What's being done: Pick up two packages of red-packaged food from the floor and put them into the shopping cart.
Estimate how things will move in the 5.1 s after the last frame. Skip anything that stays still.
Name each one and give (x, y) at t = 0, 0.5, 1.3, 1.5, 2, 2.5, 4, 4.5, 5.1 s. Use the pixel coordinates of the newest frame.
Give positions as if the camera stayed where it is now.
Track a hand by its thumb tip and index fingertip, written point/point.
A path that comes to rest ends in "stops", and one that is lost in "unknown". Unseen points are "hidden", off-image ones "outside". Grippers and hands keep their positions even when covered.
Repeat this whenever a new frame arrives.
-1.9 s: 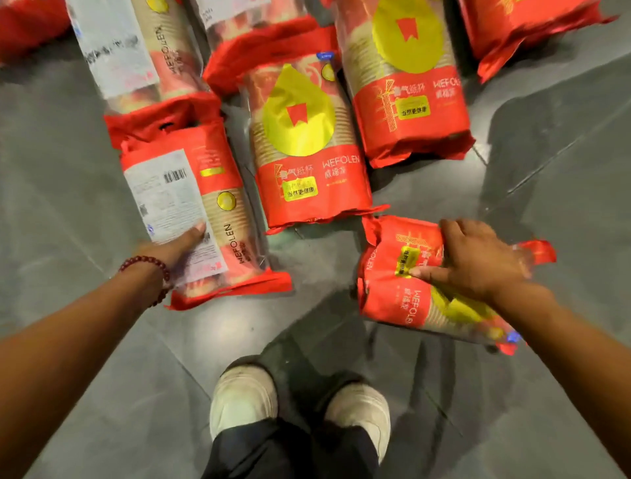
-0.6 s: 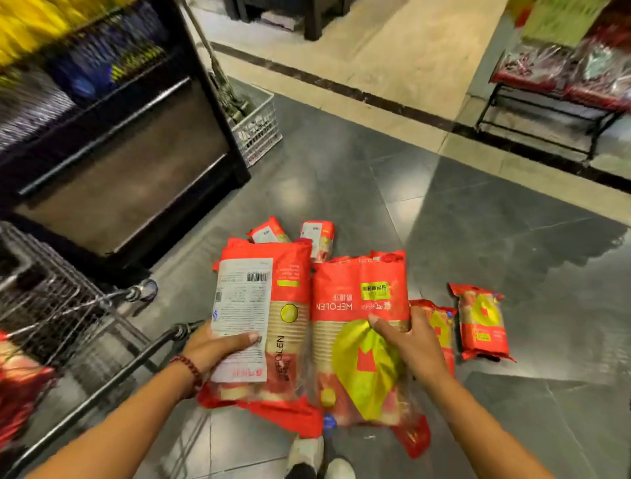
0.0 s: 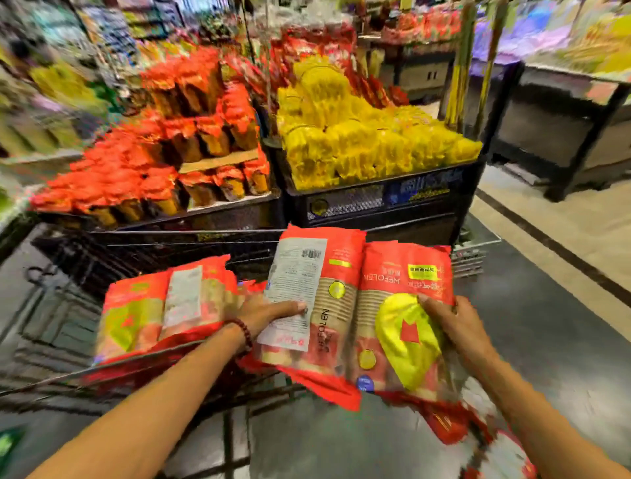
red pack of paper cups: (311, 308) (155, 251) (111, 319) (109, 318) (110, 315) stops
red pack of paper cups: (404, 326) (241, 254) (189, 295) (188, 295) (186, 293) (181, 290) stops
left hand: (306, 313)/(304, 298) (153, 252)/(150, 246) (110, 321)/(111, 319) (111, 318)/(111, 315) (107, 309)/(102, 298) (203, 181)/(191, 129) outside outside outside
right hand: (410, 295)/(423, 303) (237, 226)/(257, 236) (186, 272)/(206, 271) (182, 272)/(204, 272) (182, 265)/(214, 260) (248, 175)/(263, 139) outside outside outside

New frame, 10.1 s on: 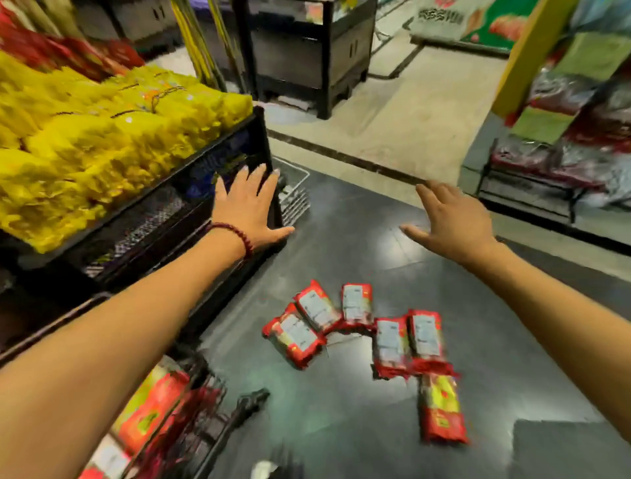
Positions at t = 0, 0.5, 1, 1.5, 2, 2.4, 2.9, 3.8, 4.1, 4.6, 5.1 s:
red pack of paper cups: (426, 339) (426, 339) (426, 339) (431, 338) (434, 325) (445, 312) (302, 360) outside (75, 396) (118, 392) (54, 426)
red pack of paper cups: (443, 405) (443, 405) (443, 405) (440, 401) (509, 388) (548, 331) (434, 313) (98, 331) (114, 299) (107, 286) outside
left hand: (302, 227)/(283, 167) (487, 298)/(475, 254) (448, 344)/(435, 320) (436, 342)/(425, 339) (439, 329)/(420, 322) (445, 320)/(420, 309) (300, 360)/(251, 351) outside (71, 382)/(66, 410) (127, 384)/(101, 410) outside
right hand: (408, 225)/(429, 187) (595, 329)/(612, 304) (473, 385)/(487, 374) (438, 397)/(449, 399) (506, 380)/(519, 380) (531, 320)/(543, 315) (398, 285)/(408, 275) (117, 299)/(163, 280) (134, 283)/(172, 274) (127, 274)/(166, 264) (54, 330)/(97, 306)

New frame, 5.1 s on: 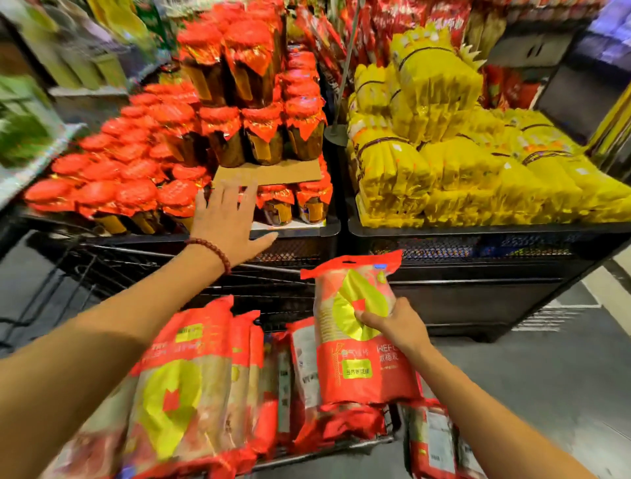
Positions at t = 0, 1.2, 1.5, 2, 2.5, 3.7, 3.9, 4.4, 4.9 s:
red pack of paper cups: (360, 331) (328, 376) stops
red pack of paper cups: outside outside outside outside outside outside (323, 465) (4, 409) (38, 409)
red pack of paper cups: outside outside outside outside outside outside outside (179, 375) (161, 369)
left hand: (273, 233)/(251, 180) (607, 371)/(609, 291) outside outside outside (564, 477)/(486, 420) (314, 439)/(290, 409) outside/(3, 371) (39, 377)/(40, 384)
right hand: (356, 311)/(382, 311) outside outside outside outside outside (497, 460)/(485, 407) (167, 350)/(216, 328) (162, 341)/(202, 328)

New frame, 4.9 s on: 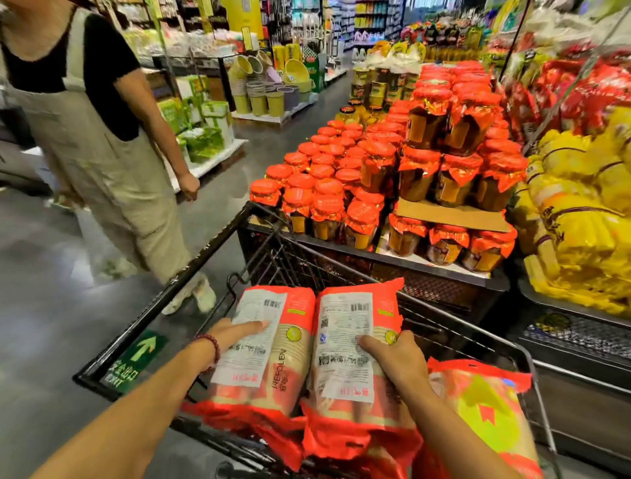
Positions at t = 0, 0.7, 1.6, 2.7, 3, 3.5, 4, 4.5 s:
red pack of paper cups: (261, 354) (266, 332) stops
red pack of paper cups: outside outside outside outside outside outside outside (552, 419)
left hand: (266, 328)/(262, 333) (318, 271)/(304, 215) outside outside outside outside outside (539, 394)/(521, 384)
right hand: (361, 336)/(387, 337) (393, 278)/(429, 251) unknown

